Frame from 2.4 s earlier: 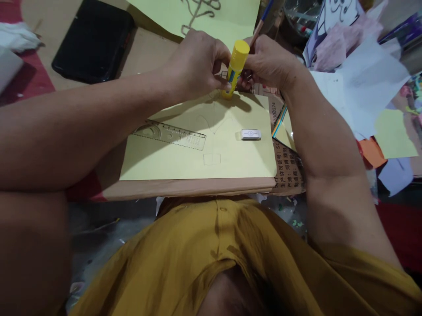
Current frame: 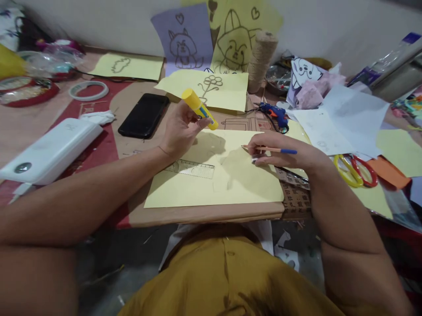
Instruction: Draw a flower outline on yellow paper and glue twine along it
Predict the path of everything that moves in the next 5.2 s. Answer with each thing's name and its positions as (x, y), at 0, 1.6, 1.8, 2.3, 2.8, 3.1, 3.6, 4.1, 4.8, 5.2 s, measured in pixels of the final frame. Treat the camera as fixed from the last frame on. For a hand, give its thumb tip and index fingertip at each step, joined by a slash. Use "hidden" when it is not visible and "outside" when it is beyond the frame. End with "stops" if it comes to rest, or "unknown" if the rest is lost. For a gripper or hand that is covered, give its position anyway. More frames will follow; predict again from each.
yellow glue stick: (200, 109) (240, 124) (241, 125) (240, 124) (235, 123) (233, 128) (227, 116) (213, 116) (204, 119) (205, 122)
wooden pencil with blue cap: (269, 149) (299, 119) (303, 118) (295, 122) (294, 121) (292, 122) (289, 123) (280, 127) stops
left hand: (211, 123)/(202, 108) (239, 137)/(239, 129) (240, 138)/(241, 130) (237, 138)/(243, 129) (233, 141)/(240, 129) (226, 144)/(235, 134) (235, 136)/(232, 120) (218, 134)/(216, 117) (211, 135)/(206, 116) (211, 139)/(206, 122)
right hand: (253, 165)/(256, 159) (267, 110)/(263, 123) (275, 115)/(267, 120) (262, 119)/(261, 127) (255, 118)/(258, 130) (256, 119)/(257, 130) (255, 121)/(257, 130) (249, 127)/(251, 132) stops

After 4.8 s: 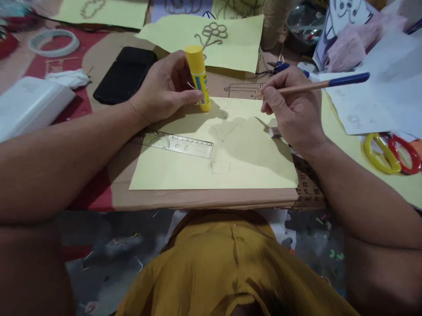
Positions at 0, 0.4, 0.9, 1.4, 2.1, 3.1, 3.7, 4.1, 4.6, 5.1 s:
yellow glue stick: (199, 79) (200, 83) (198, 81) (201, 84) (200, 80) (203, 88) (202, 88) (200, 83) (200, 82) (204, 83)
wooden pencil with blue cap: (313, 86) (309, 87) (295, 97) stops
left hand: (209, 102)/(203, 75) (208, 108)/(203, 85) (207, 103)/(201, 81) (205, 108)/(201, 89) (209, 107)/(202, 82) (209, 114)/(206, 93) (207, 115)/(205, 94) (205, 108)/(206, 87) (205, 108)/(205, 86) (213, 108)/(203, 88)
right hand: (262, 87)/(265, 96) (260, 90)/(263, 99) (251, 99)/(258, 109) (252, 100)/(258, 109) (248, 102)/(255, 110) (245, 106)/(256, 111) (247, 102)/(256, 112) stops

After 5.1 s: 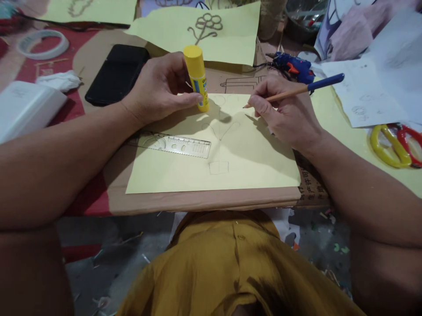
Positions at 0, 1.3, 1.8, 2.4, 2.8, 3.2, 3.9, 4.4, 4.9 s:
wooden pencil with blue cap: (293, 91) (294, 91) (293, 92) (292, 92) (293, 92) (289, 94) (274, 37) (274, 59) (249, 83)
left hand: (208, 105)/(197, 84) (206, 107)/(200, 82) (209, 110)/(201, 86) (208, 110)/(201, 86) (208, 110)/(202, 89) (206, 111)/(202, 89) (211, 106)/(207, 92) stops
right hand: (242, 101)/(252, 110) (245, 100)/(253, 110) (243, 100)/(253, 111) (242, 102)/(252, 110) (246, 98)/(255, 110) (242, 98)/(252, 109) (215, 27)/(233, 56) (227, 48)/(240, 79) (209, 82)/(226, 99)

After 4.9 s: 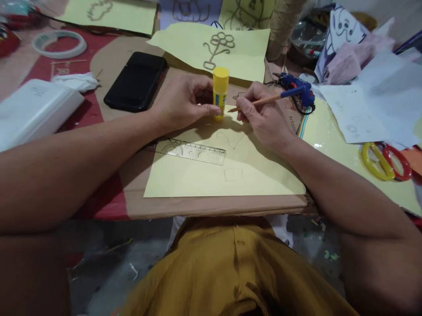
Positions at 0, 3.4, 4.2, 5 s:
yellow glue stick: (220, 93) hidden (228, 89) (227, 90)
wooden pencil with blue cap: (266, 100) (254, 75) (240, 129) (283, 105)
right hand: (230, 96)/(242, 111) (232, 95)/(235, 100) (214, 127)/(220, 131) (240, 98)/(248, 115)

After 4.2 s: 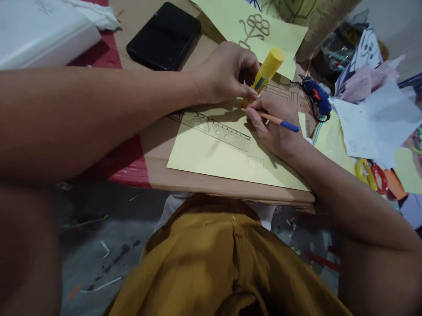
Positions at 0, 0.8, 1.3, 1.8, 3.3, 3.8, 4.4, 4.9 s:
yellow glue stick: (263, 76) (263, 77) (264, 77) (263, 76) (247, 38) (250, 41) (291, 58) hidden
wooden pencil with blue cap: (270, 118) (329, 102) (279, 40) hidden (353, 76) (385, 98) (402, 65) (391, 65)
left hand: (244, 99)/(253, 88) (249, 102)/(254, 90) (251, 103)/(252, 89) (248, 104)/(253, 88) (268, 67)/(245, 49) (267, 62)/(247, 45) (287, 80)/(290, 59) unknown
right hand: (245, 110)/(246, 117) (285, 86)/(288, 105) (244, 67)/(257, 69) unknown

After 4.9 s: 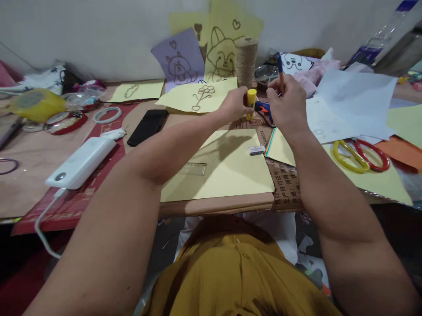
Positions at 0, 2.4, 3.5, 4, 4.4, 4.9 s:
yellow glue stick: hidden (249, 108) hidden (310, 116) stops
wooden pencil with blue cap: (282, 77) (258, 131) stops
yellow paper with twine flower: (201, 96) (201, 96) (201, 96) (201, 96) (201, 96) (167, 62)
right hand: (267, 86)/(268, 90) (252, 112)/(253, 118) (303, 106)/(311, 98) (278, 101)/(280, 96) (276, 100)/(277, 95) (272, 101)/(271, 97)

